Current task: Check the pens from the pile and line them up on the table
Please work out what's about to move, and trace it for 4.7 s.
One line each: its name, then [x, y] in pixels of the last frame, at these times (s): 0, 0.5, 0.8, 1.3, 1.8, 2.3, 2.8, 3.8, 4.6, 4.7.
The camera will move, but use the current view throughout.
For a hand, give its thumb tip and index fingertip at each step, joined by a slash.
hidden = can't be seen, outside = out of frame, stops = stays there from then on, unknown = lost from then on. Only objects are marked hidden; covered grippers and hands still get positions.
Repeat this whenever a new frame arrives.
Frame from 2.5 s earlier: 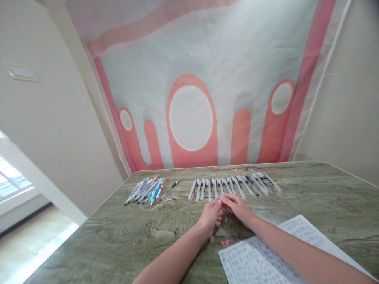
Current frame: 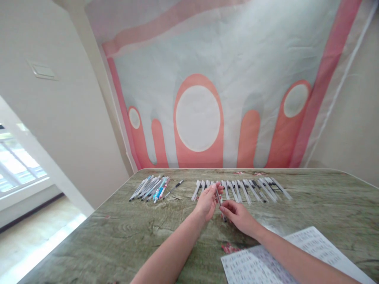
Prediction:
clear gel pen with white cap: [220, 205] [218, 203] [218, 202] [217, 205] [217, 206] [218, 205] [213, 197] [212, 200] stops
left hand: [214, 185]/[219, 184] [209, 185]/[211, 186] [206, 183]/[208, 186] [194, 185]/[194, 186] [197, 185]/[196, 186] [195, 180]/[197, 183] [208, 195]/[209, 192] [208, 197]/[208, 198] [206, 196]/[205, 200] [206, 196]/[205, 200]
right hand: [222, 209]/[222, 213] [221, 210]/[222, 214] [221, 210]/[222, 216] [221, 212]/[224, 217] [220, 213]/[224, 217] [221, 211]/[223, 217] [226, 202]/[222, 211] stops

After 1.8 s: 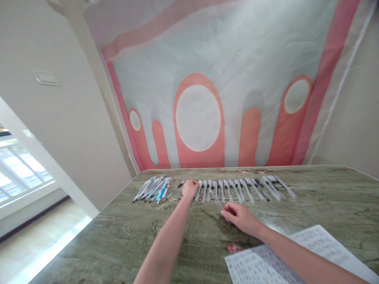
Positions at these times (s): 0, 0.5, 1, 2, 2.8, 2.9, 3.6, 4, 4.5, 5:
clear gel pen with white cap: [219, 205] [220, 204] [215, 197] [213, 200] [212, 200] stops
left hand: [199, 185]/[198, 186] [197, 180]/[199, 183] [210, 194]/[211, 192] [210, 196]/[210, 198] [208, 196]/[208, 199] stops
right hand: [223, 213]/[227, 217] [224, 210]/[226, 216] [228, 202]/[225, 211] [226, 204]/[227, 212] [226, 205]/[225, 210] [226, 204]/[225, 212] [225, 206]/[224, 210] [224, 208]/[224, 211] stops

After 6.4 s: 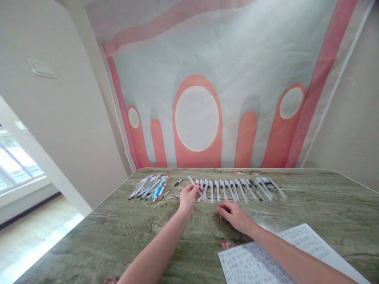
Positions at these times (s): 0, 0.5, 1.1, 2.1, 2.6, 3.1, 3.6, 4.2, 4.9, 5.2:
clear gel pen with white cap: [197, 189] [189, 187] stops
left hand: [199, 187]/[202, 189] [190, 186]/[192, 186] [188, 185]/[189, 185] [222, 209]/[224, 201] [197, 185]/[197, 184] [195, 184]/[195, 184] [172, 183]/[172, 181] [159, 186]/[158, 187] unknown
right hand: [219, 209]/[218, 213] [219, 208]/[219, 210] [220, 208]/[219, 210] [221, 203]/[220, 200] [223, 201]/[219, 200] [223, 201]/[220, 202] stops

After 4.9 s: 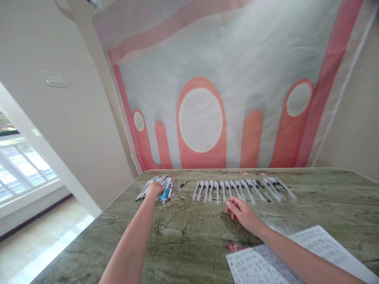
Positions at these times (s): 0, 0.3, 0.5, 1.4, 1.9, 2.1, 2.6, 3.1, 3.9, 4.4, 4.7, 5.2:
clear gel pen with dark end: hidden hidden [182, 176] [244, 221] [241, 226] [241, 227] [261, 239] [257, 230] [243, 227] [245, 229] [246, 229] [244, 233]
translucent white pen cap: hidden hidden [186, 164] [250, 208] hidden hidden hidden hidden [297, 203] stops
right hand: [229, 203]/[227, 205] [229, 203]/[226, 205] [229, 201]/[226, 203] [251, 200]/[245, 201] [249, 200]/[244, 206] [250, 200]/[245, 207] [259, 189]/[256, 191] [293, 196]/[295, 197] [286, 186]/[285, 189] [253, 205]/[251, 208] [253, 205]/[253, 209] [271, 190]/[269, 192]

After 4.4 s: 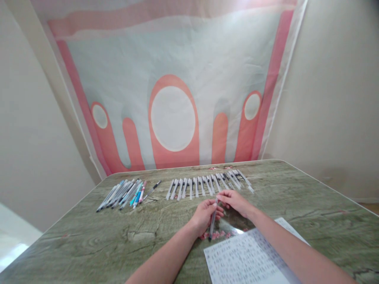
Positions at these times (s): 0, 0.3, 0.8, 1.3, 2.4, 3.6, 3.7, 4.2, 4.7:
clear gel pen with dark end: [213, 219] [213, 219] [212, 223] [212, 223] [212, 223] [213, 201] [214, 201] [225, 216] [227, 214]
left hand: [217, 204]/[219, 204] [218, 204]/[221, 205] [219, 206]/[220, 206] [220, 206]/[220, 206] [220, 206]/[220, 206] [209, 196]/[210, 195] [208, 195]/[209, 193] [203, 202]/[207, 189] [205, 198]/[210, 189]
right hand: [219, 197]/[218, 200] [219, 197]/[220, 201] [233, 182]/[232, 184] [252, 188]/[251, 189] [253, 190]/[255, 191] [219, 207]/[221, 210] [220, 209]/[221, 210] [229, 220]/[228, 215] [211, 192]/[208, 193]

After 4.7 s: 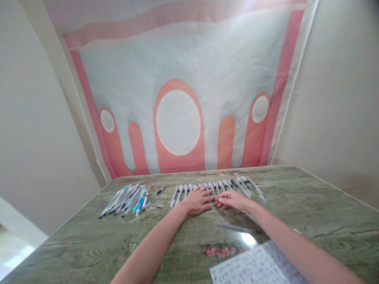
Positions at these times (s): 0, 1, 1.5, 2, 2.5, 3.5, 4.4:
left hand: [212, 207]/[217, 197] [216, 205]/[218, 191] [213, 199]/[216, 188] [194, 206]/[195, 186] unknown
right hand: [219, 200]/[216, 201] [227, 196]/[226, 200] [228, 191]/[226, 195] [221, 203]/[218, 206] [220, 212]/[217, 214] [224, 214]/[223, 217] [227, 213]/[226, 215]

